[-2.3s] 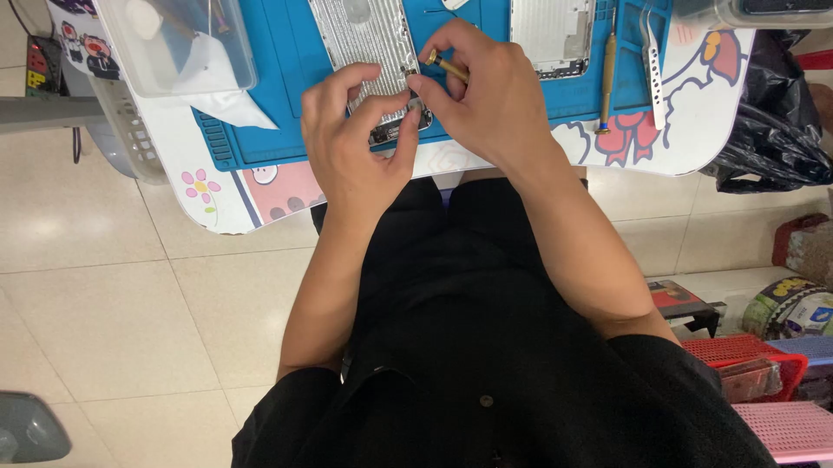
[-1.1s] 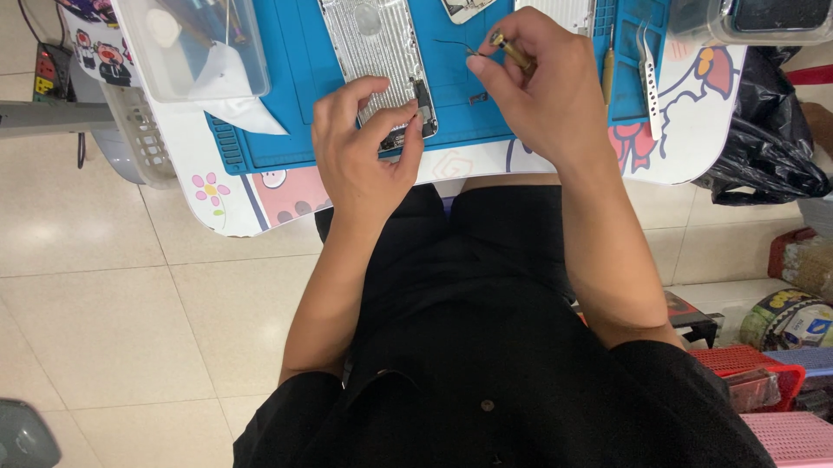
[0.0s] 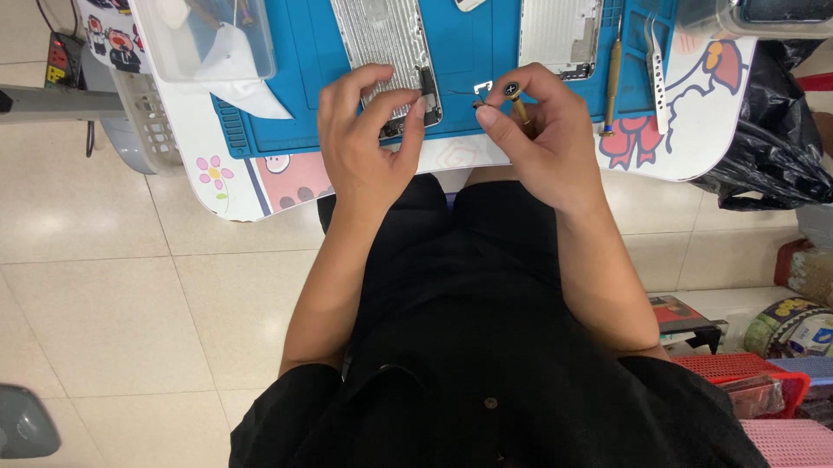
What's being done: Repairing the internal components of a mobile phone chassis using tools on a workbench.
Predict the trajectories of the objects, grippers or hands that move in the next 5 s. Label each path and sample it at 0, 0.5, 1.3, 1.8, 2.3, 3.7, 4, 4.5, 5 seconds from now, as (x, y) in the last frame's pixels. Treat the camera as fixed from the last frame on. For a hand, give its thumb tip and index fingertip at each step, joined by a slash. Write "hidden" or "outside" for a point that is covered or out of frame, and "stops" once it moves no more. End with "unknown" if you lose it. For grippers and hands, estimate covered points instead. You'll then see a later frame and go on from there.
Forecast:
gold precision screwdriver: (522, 112) (512, 135) (502, 171) (483, 152) (498, 119) (454, 115) (452, 120) stops
small metal antenna piece with thin wire: (479, 104) (468, 132) (455, 177) (438, 176) (407, 127) (415, 94) (417, 92) (419, 90) (418, 82)
left hand: (420, 106)/(412, 98) (407, 123)/(409, 109) (445, 186)/(439, 175) (432, 185)/(430, 170) (413, 141)/(396, 115) (414, 113)/(405, 86) (416, 114)/(408, 86) (417, 112)/(406, 79) (411, 99)/(411, 85)
right hand: (481, 114)/(495, 101) (476, 138)/(487, 121) (466, 178)/(467, 141) (448, 172)/(443, 115) (452, 136)/(465, 85) (429, 145)/(436, 92) (426, 146)/(429, 91) stops

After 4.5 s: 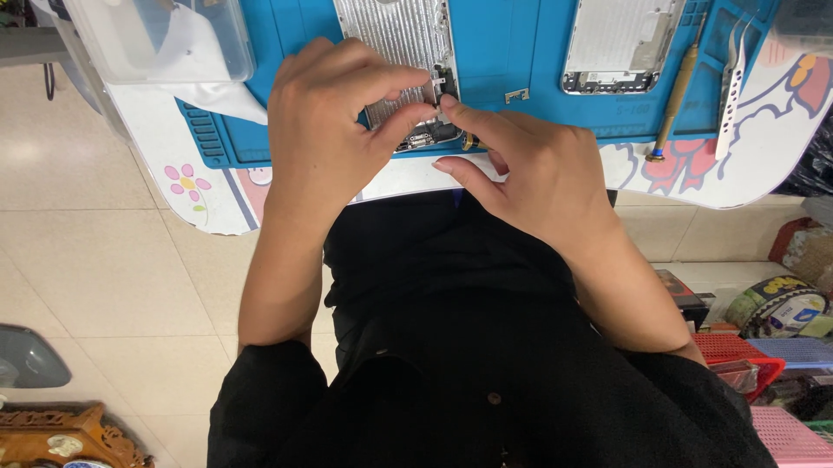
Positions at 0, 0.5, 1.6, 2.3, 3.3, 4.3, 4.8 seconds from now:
gold precision screwdriver: (472, 142) (472, 143) (473, 143) (477, 146) (475, 142) (723, 154) (708, 136)
small metal antenna piece with thin wire: (435, 95) (435, 85) (437, 84) (439, 93) (438, 83) (448, 71) (453, 64)
left hand: (430, 120)/(419, 80) (424, 106)/(425, 90) (428, 103)/(432, 82) (431, 94)/(437, 78) (433, 91)/(429, 69) (445, 82)/(442, 62) (439, 84)/(445, 57)
right hand: (440, 169)/(447, 103) (439, 169)/(446, 102) (443, 160)/(443, 105) (448, 156)/(447, 108) (451, 155)/(452, 107) (829, 172)/(712, 144) (695, 122)/(678, 113)

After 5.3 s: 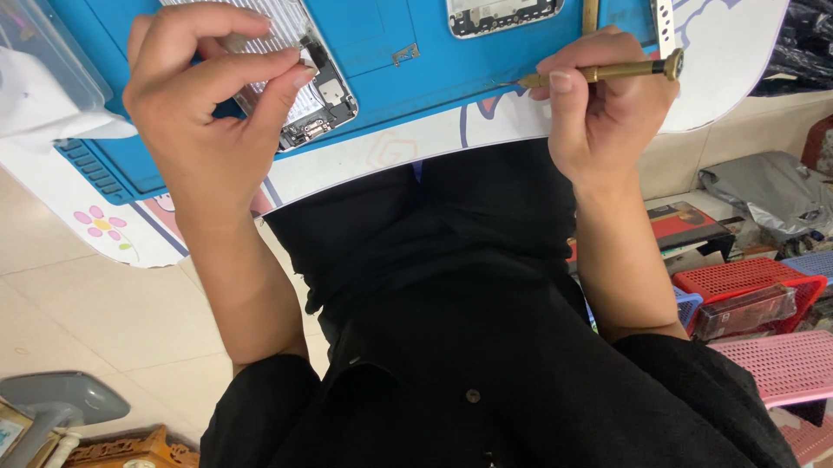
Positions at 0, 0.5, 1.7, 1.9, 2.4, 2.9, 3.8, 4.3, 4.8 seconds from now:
gold precision screwdriver: (599, 73) (597, 71) (568, 70) (549, 74) (535, 84) (539, 81) (539, 81) (550, 82) (556, 87)
left hand: (308, 84)/(290, 58) (305, 87)/(287, 58) (297, 85)/(280, 70) (295, 84)/(277, 68) (297, 88)/(277, 68) (295, 88)/(275, 68) (286, 85)/(287, 76) (291, 108)/(276, 93) (460, 121)/(434, 97)
right hand: (561, 62)/(563, 63) (556, 56)/(558, 61) (526, 71)/(538, 56) (503, 68)/(520, 71) (492, 76)/(513, 66) (495, 74)/(518, 63) (497, 75)/(523, 61) (504, 75)/(520, 64) (516, 83)/(531, 81)

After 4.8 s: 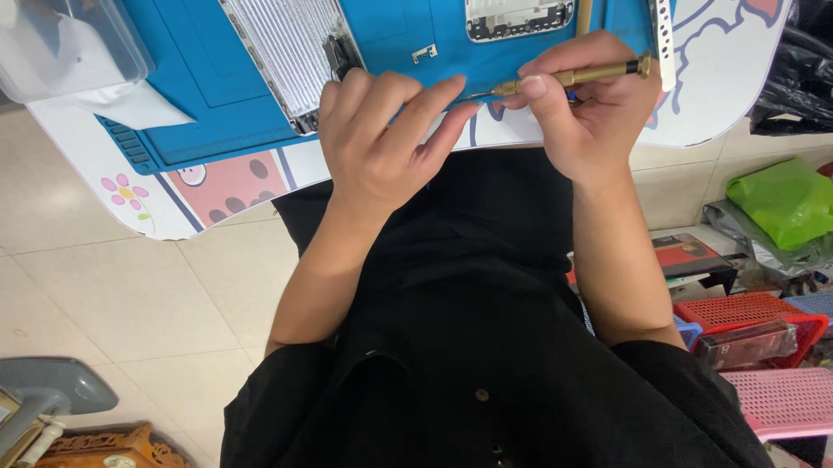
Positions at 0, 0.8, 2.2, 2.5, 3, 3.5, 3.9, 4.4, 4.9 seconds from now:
gold precision screwdriver: (568, 78) (574, 79) (572, 81) (572, 81) (571, 82) (569, 82) (561, 84) (548, 94) (466, 114)
left hand: (476, 105)/(454, 77) (476, 102)/(457, 95) (477, 108)/(457, 91) (471, 101)/(456, 97) (471, 104)/(456, 100) (467, 119)/(448, 97) (273, 66)/(270, 43) (289, 70)/(285, 44) (273, 67)/(271, 41)
right hand: (531, 72)/(544, 72) (534, 75)/(548, 69) (528, 80)/(542, 72) (527, 79)/(542, 72) (525, 80)/(542, 75) (527, 83)/(543, 73) (527, 81)/(537, 69) (521, 93)/(533, 73) (446, 143)/(444, 122)

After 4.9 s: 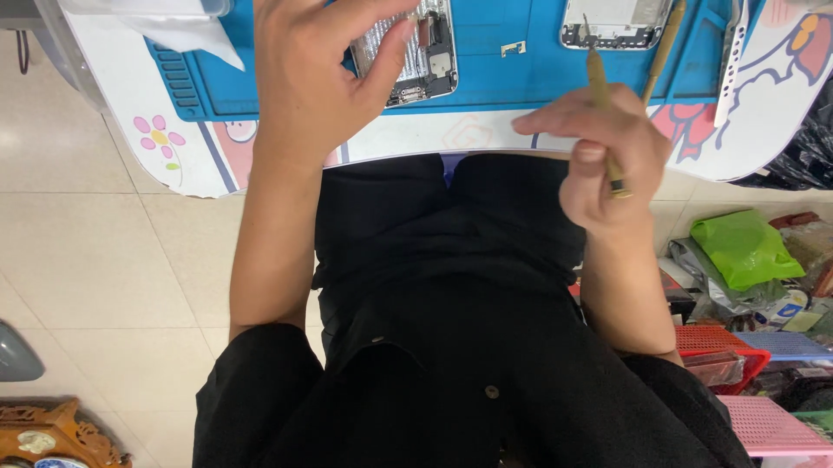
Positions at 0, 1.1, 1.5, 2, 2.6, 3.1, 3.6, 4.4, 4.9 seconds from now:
gold precision screwdriver: (603, 110) (498, 97) (497, 86) (494, 82) (491, 81) (491, 80) (493, 81) (493, 78) (579, 71)
left hand: (392, 30)/(409, 2) (403, 36)/(411, 6) (405, 39)/(413, 10) (410, 45)/(412, 16) (422, 35)/(413, 12) (426, 46)/(419, 19) (424, 51)/(422, 24) (425, 33)/(424, 23) (423, 35)/(418, 24)
right hand: (580, 136)/(567, 116) (465, 120)/(475, 123) (477, 116)/(479, 116) (469, 109)/(475, 112) (467, 109)/(473, 112) (469, 112)/(472, 113) (466, 113)/(474, 114) (470, 111)/(470, 110) (597, 92)/(534, 51)

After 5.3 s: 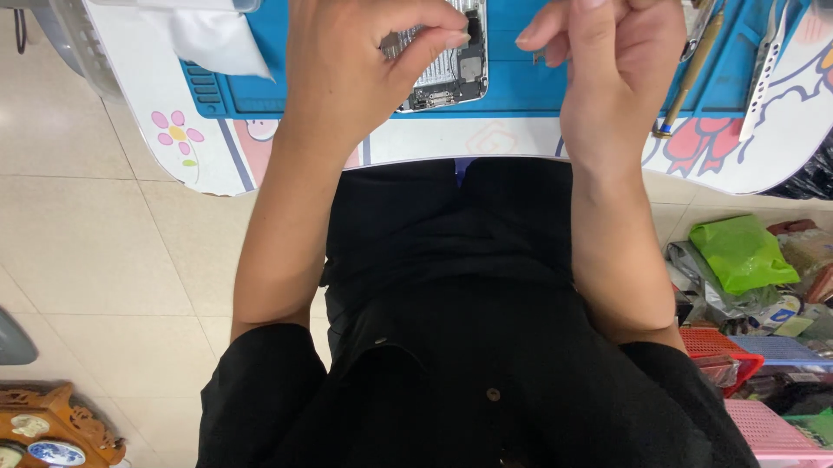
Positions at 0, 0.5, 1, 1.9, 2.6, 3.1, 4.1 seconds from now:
gold precision screwdriver: (612, 50) (593, 6) (579, 2) (571, 12) (575, 17) (567, 22) (556, 28)
right hand: outside/(566, 16) (564, 8)/(550, 13) (548, 8)/(539, 12) (535, 9)/(522, 8) (534, 13)/(518, 15) (530, 21)/(510, 16) (516, 34)/(508, 19)

